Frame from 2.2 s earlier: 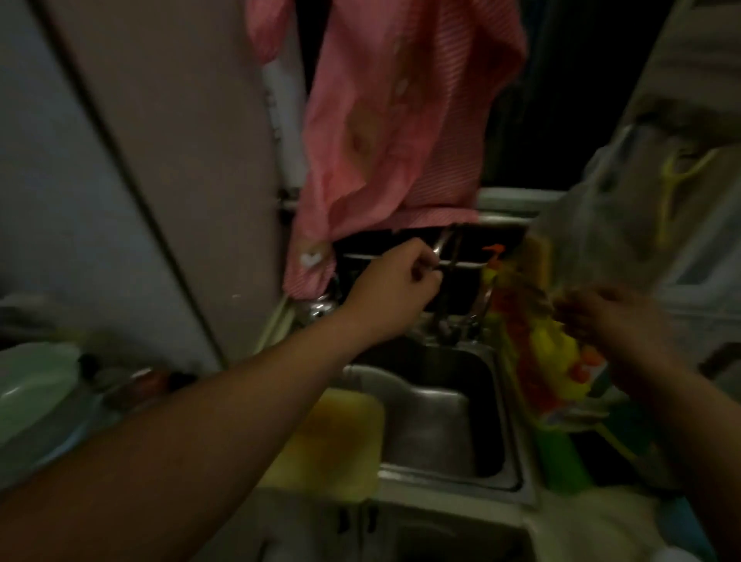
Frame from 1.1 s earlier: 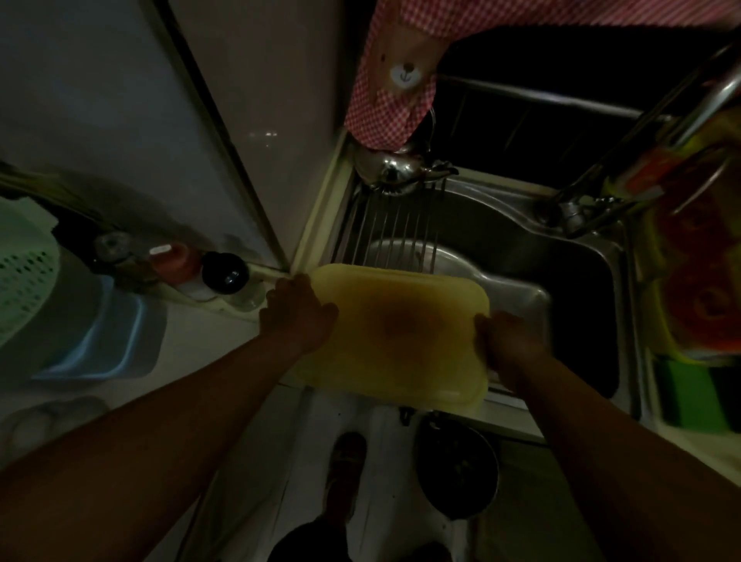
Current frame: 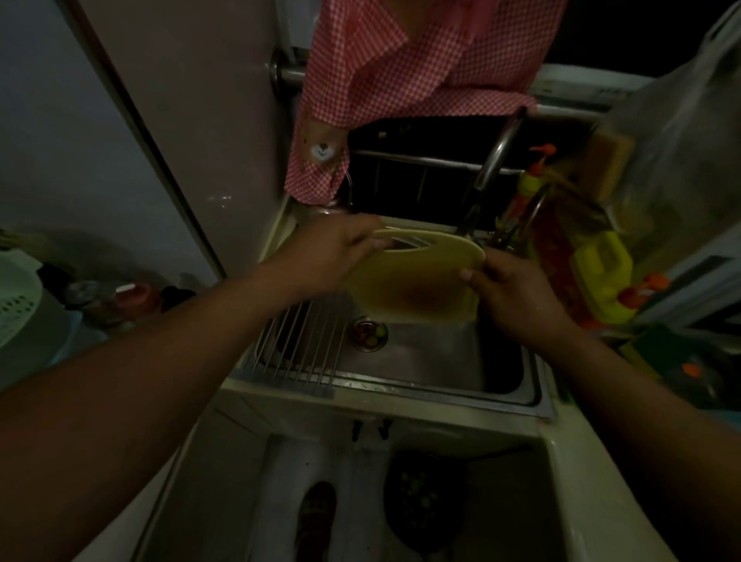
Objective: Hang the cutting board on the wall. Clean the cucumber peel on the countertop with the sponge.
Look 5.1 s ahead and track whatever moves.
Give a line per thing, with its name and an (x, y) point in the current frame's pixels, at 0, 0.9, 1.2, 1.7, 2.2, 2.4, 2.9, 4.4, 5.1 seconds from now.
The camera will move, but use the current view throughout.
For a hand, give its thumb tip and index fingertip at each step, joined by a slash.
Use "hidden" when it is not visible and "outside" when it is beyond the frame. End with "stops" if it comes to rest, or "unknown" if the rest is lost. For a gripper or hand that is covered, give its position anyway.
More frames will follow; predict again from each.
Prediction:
yellow plastic cutting board: (413, 276) (510, 289) outside hidden hidden hidden hidden hidden hidden
left hand: (384, 237)/(388, 243) (457, 287)/(457, 239) outside unknown
right hand: (467, 268)/(459, 264) (627, 339)/(607, 338) unknown

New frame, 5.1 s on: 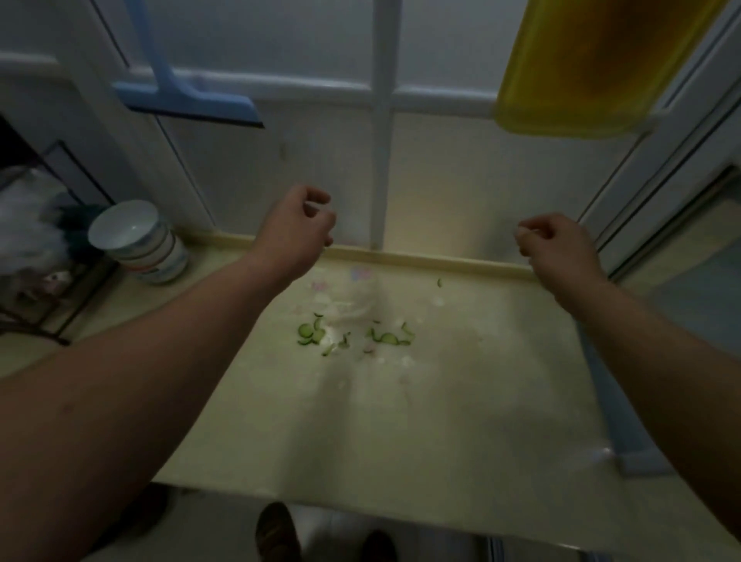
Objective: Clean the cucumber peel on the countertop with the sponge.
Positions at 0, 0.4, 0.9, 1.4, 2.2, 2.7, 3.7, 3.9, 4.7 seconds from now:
green scouring sponge: outside outside outside outside outside outside outside outside (254, 345)
left hand: (328, 212)/(328, 203) (251, 255)/(269, 268) (277, 308)/(269, 290) (290, 332)/(296, 313) (329, 338)/(330, 320) (168, 359)/(170, 341) outside outside (235, 331)/(235, 347)
right hand: (518, 229)/(520, 227) (398, 311)/(398, 311) (391, 328)/(414, 322) (384, 327)/(394, 319) (412, 307)/(419, 291) (249, 330)/(250, 334) outside outside (236, 368)/(252, 332)

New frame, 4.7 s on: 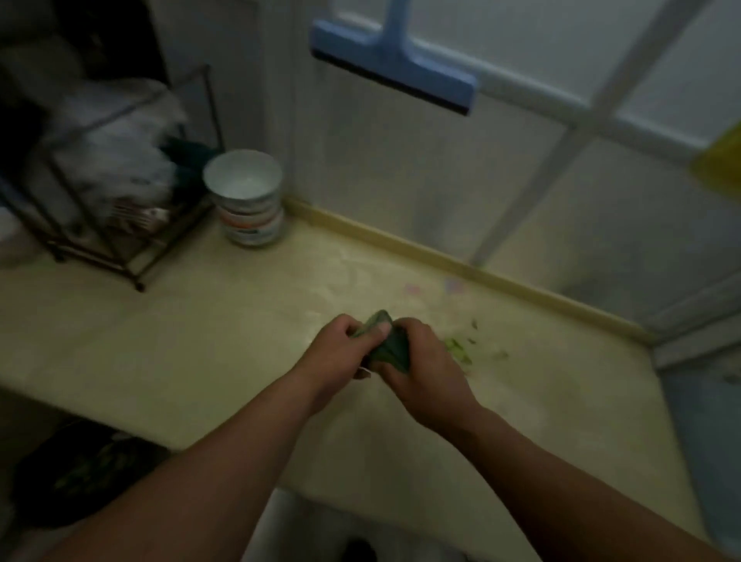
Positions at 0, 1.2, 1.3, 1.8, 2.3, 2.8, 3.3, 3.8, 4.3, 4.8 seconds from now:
green scouring sponge: (388, 343) (465, 336) (498, 323) (611, 374) (428, 360) (399, 368) (340, 365) (315, 355) (305, 375) (317, 317)
cucumber peel scraps: hidden (408, 369) (414, 370) (414, 370) (375, 377) (375, 379) (324, 376) (292, 360) (283, 366) (205, 349)
left hand: (389, 325)/(371, 341) (413, 356)/(412, 344) (402, 340)/(398, 325) (437, 337)/(434, 319) (384, 386)/(389, 361) (370, 382)/(372, 348) (337, 423)/(311, 362) (298, 371)/(273, 330) (264, 371)/(278, 340) (192, 384)/(164, 335)
right hand: (373, 365)/(390, 328) (464, 347)/(476, 313) (495, 332)/(512, 305) (602, 379)/(628, 361) (429, 378)/(448, 340) (398, 385)/(420, 345) (330, 383)/(358, 343) (308, 375)/(320, 332) (277, 397)/(308, 358) (302, 335)/(330, 301)

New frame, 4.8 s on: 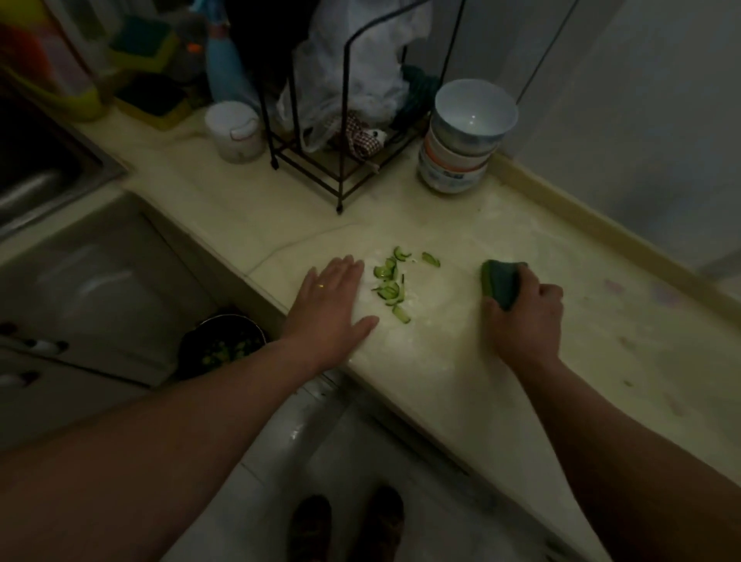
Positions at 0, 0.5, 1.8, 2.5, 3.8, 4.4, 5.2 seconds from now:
green scouring sponge: (501, 284) (411, 275) (398, 265) (280, 339) (215, 244) (199, 248) (376, 350)
cucumber peel scraps: (394, 285) (389, 300) (369, 295) hidden hidden hidden hidden
left hand: (377, 315)/(357, 260) (379, 307)/(356, 249) (292, 324)/(265, 302) (258, 333)/(277, 311) (112, 284)/(125, 293) (111, 266)/(135, 273) (333, 364)/(343, 355)
right hand: (488, 299)/(524, 270) (425, 293)/(414, 247) (404, 288)/(401, 243) (291, 359)/(279, 310) (211, 263)/(230, 225) (196, 274)/(222, 237) (354, 375)/(382, 340)

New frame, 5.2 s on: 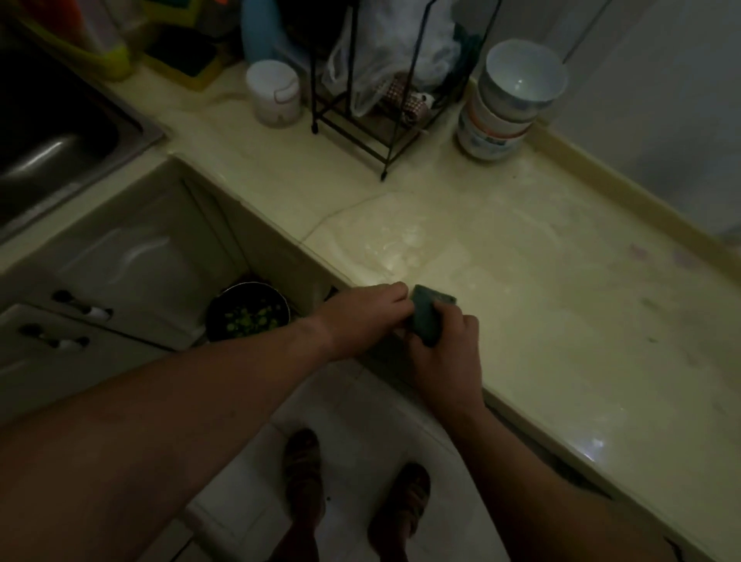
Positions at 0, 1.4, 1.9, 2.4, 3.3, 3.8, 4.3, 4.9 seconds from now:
green scouring sponge: (430, 312) (296, 237) (584, 316) (693, 299) (545, 221) (472, 208) (373, 204) (431, 303)
left hand: (389, 325)/(397, 317) (222, 221)/(234, 216) (414, 230)/(412, 217) (526, 264)/(515, 231) (469, 241)/(457, 215) (420, 231)/(416, 208) (335, 198)/(336, 189) (370, 272)/(371, 233)
right hand: (410, 335)/(434, 303) (291, 263)/(306, 213) (569, 331)/(596, 307) (703, 317)/(715, 285) (549, 220)/(541, 210) (476, 227)/(474, 196) (364, 217)/(371, 194) (425, 317)/(432, 290)

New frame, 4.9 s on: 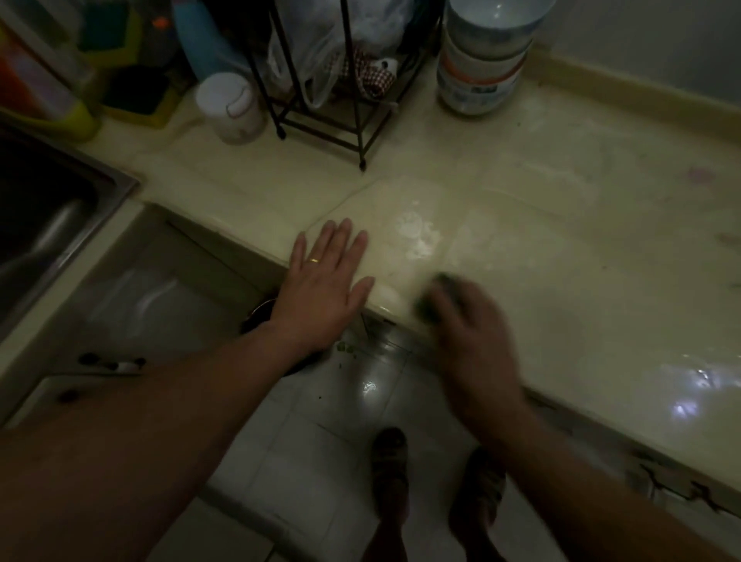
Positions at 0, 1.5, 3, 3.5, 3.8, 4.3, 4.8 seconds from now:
green scouring sponge: (439, 299) (451, 249) outside outside outside outside outside
left hand: (366, 277)/(360, 232) (338, 236)/(331, 206) (685, 256)/(657, 230) (740, 275)/(719, 240) (739, 276)/(719, 239) (732, 277)/(722, 240) outside
right hand: (435, 316)/(438, 283) (462, 277)/(444, 242) outside outside outside outside outside

